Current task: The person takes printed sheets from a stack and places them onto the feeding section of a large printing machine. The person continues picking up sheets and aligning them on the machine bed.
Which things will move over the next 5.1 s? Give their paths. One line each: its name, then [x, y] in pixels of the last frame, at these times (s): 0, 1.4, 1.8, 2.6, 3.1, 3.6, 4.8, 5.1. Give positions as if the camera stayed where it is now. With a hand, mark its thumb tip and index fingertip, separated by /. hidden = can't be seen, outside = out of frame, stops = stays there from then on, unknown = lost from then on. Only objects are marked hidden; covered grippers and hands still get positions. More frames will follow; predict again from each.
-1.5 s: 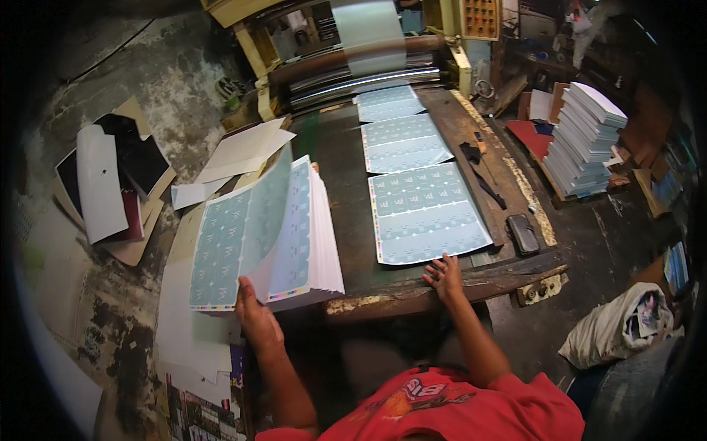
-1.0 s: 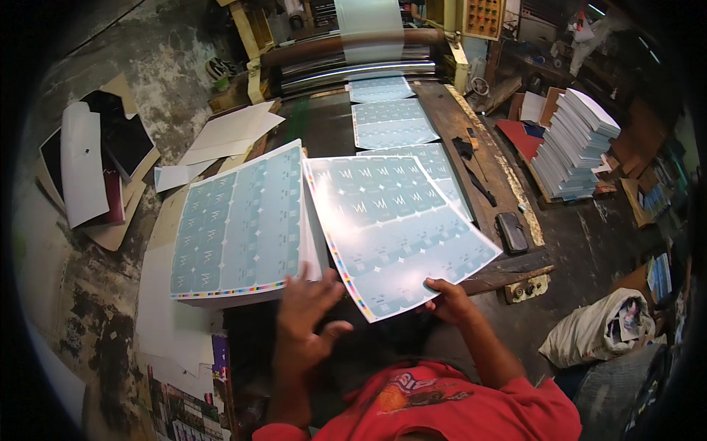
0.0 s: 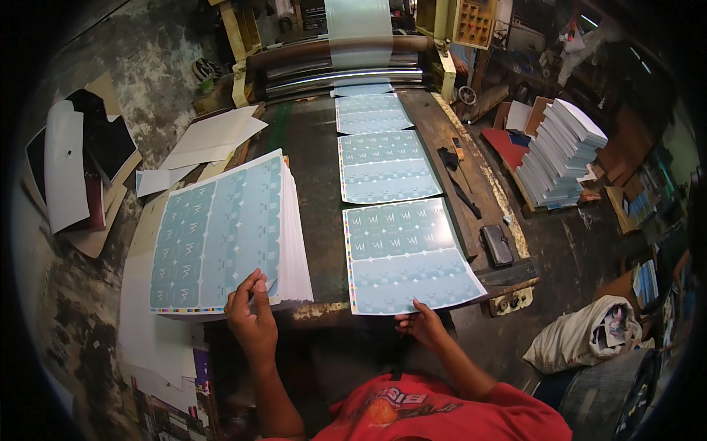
teal printed sheet: [407, 256] [335, 115] stops
teal printed sheet: [215, 237] [401, 260] [412, 294] [404, 248] [385, 97] stops
teal printed sheet: hidden [223, 244] [223, 244] [225, 236] [319, 228] [409, 294] [403, 266] [396, 253]
left hand: [263, 284]/[260, 277] [440, 409]/[448, 386] outside/[398, 414] [231, 283]/[242, 277] [296, 327]/[309, 324] [354, 245]/[339, 242] [288, 307]/[266, 283] [281, 299]/[263, 283]
right hand: [417, 300]/[402, 307] [417, 306]/[408, 313] [422, 341]/[412, 345] [419, 297]/[409, 301] [427, 294]/[413, 282] [417, 340]/[411, 346] [430, 316]/[414, 325] [436, 316]/[433, 310]

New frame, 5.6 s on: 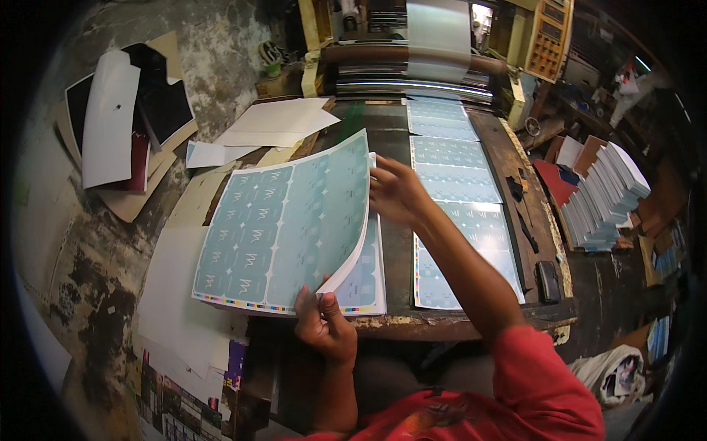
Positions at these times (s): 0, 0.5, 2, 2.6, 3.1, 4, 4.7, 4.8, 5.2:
teal printed sheet: [473, 245] [473, 245] [505, 182] [471, 161] [580, 154] stops
teal printed sheet: [282, 229] [281, 252] [492, 278] [496, 239] [486, 221] [515, 132] stops
teal printed sheet: hidden hidden [329, 225] [329, 225] [329, 225] [323, 233] [477, 278] [479, 269] [479, 238]
left hand: [328, 293]/[331, 287] [354, 298]/[347, 305] [449, 187]/[435, 183] [421, 162]/[403, 163] [431, 112]/[427, 86] [325, 320]/[337, 309] [366, 322]/[350, 301] [363, 322]/[351, 303] [345, 309]/[342, 301]
right hand: [382, 163]/[362, 170] [310, 180]/[317, 159] [458, 332]/[445, 334] [451, 305]/[432, 310] [461, 267]/[443, 271] [461, 268]/[438, 262] [448, 319]/[434, 325] [452, 305]/[435, 311] [458, 272]/[440, 276]

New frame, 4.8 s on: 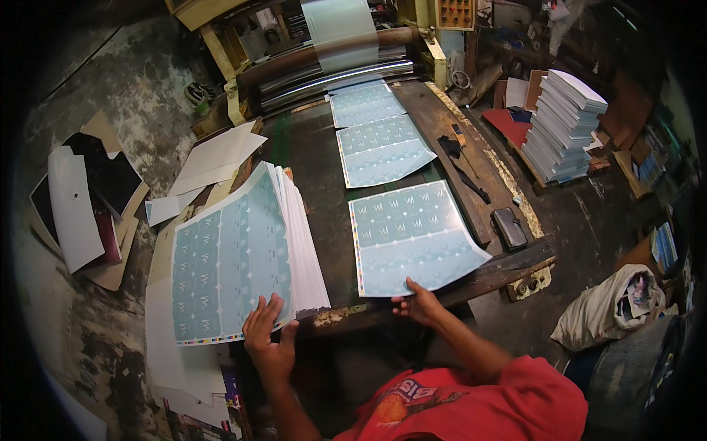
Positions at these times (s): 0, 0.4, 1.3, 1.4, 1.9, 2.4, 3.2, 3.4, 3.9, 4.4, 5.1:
teal printed sheet: [414, 238] [405, 208] [375, 125] stops
teal printed sheet: [230, 265] [229, 262] [385, 255] [413, 268] [424, 250] [413, 223] [401, 164] stops
teal printed sheet: hidden hidden [226, 266] [226, 266] [226, 266] [220, 267] [257, 259] [375, 264] [421, 281] [452, 242] [384, 127]
left hand: [293, 317]/[281, 303] [275, 310]/[276, 303] [369, 370]/[357, 341] [337, 343]/[308, 313] [298, 320]/[282, 304] [259, 308]/[269, 303] [288, 356]/[303, 335] [380, 384]/[370, 353] [280, 327]/[276, 310] [263, 320]/[267, 307] [220, 322]/[215, 315]
right hand: [410, 279]/[397, 289] [409, 245]/[393, 254] [413, 319]/[402, 317] [419, 329]/[411, 334] [428, 293]/[412, 303] [420, 269]/[405, 276] [420, 291]/[395, 281] [423, 315]/[411, 307] [425, 338]/[419, 345] [424, 292]/[411, 301] [431, 280]/[424, 275]

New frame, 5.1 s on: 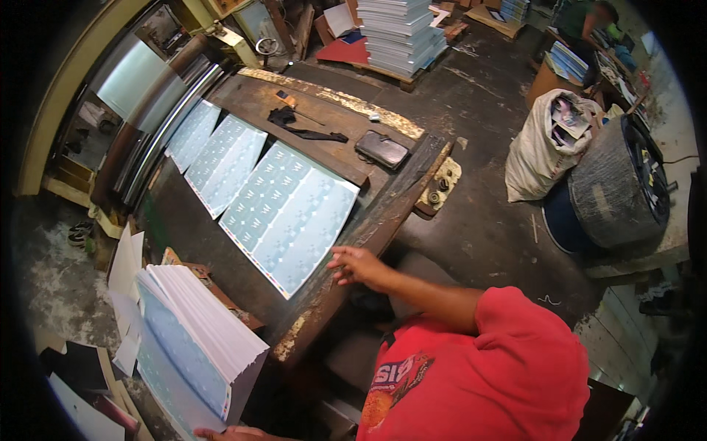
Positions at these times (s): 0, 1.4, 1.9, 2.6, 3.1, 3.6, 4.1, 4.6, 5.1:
teal printed sheet: [177, 364] [162, 368] [221, 292] [272, 205] [258, 186] [165, 153] stops
teal printed sheet: hidden hidden [159, 383] [159, 383] [141, 390] [186, 326] [253, 272] [170, 203] [170, 203]
teal printed sheet: hidden hidden hidden hidden hidden [157, 385] [157, 385] [158, 384] [229, 279]
left hand: [207, 422]/[201, 418] [235, 387]/[228, 379] [330, 377]/[305, 357] [236, 384]/[221, 377] [204, 401]/[206, 386] [319, 388]/[281, 365] [228, 385]/[224, 377] [220, 384]/[218, 377] [301, 364]/[292, 352]
right hand: [337, 255]/[331, 253] [453, 163]/[465, 162] [321, 298]/[316, 299] [300, 229]/[297, 247] [285, 211]/[281, 228] [332, 307]/[330, 312] [347, 267]/[344, 286] [325, 266]/[325, 272] [400, 248]/[400, 243]

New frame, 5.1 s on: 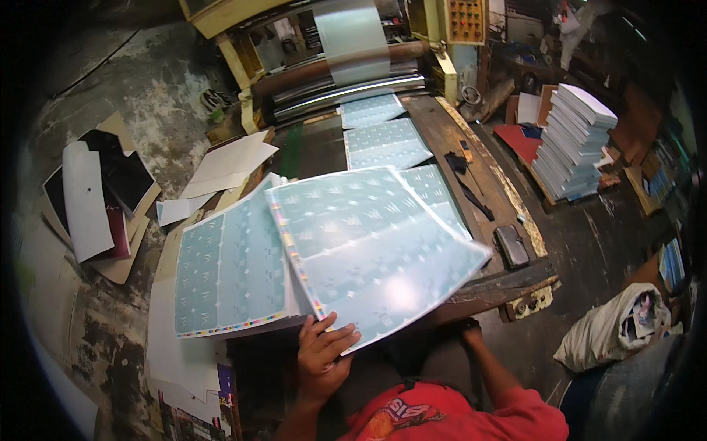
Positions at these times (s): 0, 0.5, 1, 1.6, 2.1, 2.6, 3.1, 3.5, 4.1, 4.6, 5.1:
teal printed sheet: [370, 254] [434, 306] [423, 269] [416, 239] [345, 166] stops
teal printed sheet: [226, 267] [226, 267] [226, 267] [226, 267] [225, 270] [346, 266] [414, 294] [409, 268] [402, 245] [403, 217] [357, 217]
teal printed sheet: hidden hidden hidden hidden hidden [215, 276] [215, 276] [228, 312] [228, 302] [218, 278] [217, 273]
left hand: [350, 350]/[358, 337] [374, 383]/[377, 375] [369, 339]/[371, 330] [377, 302]/[374, 284] [299, 342]/[274, 310] [352, 378]/[348, 357] [284, 324]/[271, 307] [269, 303]/[268, 296] [282, 310]/[275, 300] [283, 312]/[278, 301] [262, 315]/[263, 305]
right hand: [456, 327]/[458, 323] [476, 331]/[473, 334] [482, 336]/[477, 338] [470, 330]/[475, 329] [404, 357]/[406, 352] [411, 315]/[389, 303] [418, 342]/[410, 351] [432, 299]/[417, 306] [409, 307]/[409, 296] [392, 228]/[403, 213] [381, 285]/[370, 283]

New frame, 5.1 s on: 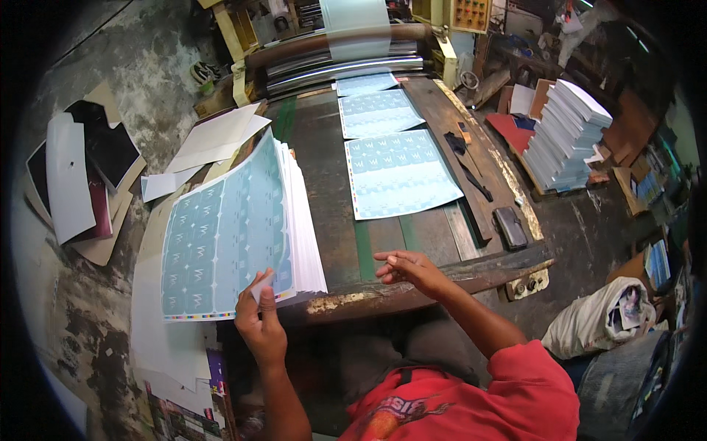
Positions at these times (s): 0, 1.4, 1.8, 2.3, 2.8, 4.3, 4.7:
teal printed sheet: [224, 237] [405, 205] [407, 199] stops
teal printed sheet: hidden [230, 259] [242, 276] [319, 255] [427, 262] [433, 172] [433, 172]
teal printed sheet: hidden hidden hidden hidden [230, 246] [386, 242] [425, 266]
left hand: [269, 288]/[269, 277] [278, 285]/[271, 279] [276, 286]/[266, 277] [334, 307]/[329, 296] [306, 295]/[284, 268] [379, 340]/[365, 305] [297, 291]/[280, 273]
right hand: [392, 257]/[378, 257] [414, 225]/[395, 237] [429, 243]/[421, 242] [440, 265]/[419, 260] [422, 306]/[414, 310] [420, 286]/[412, 289] [426, 312]/[415, 318]

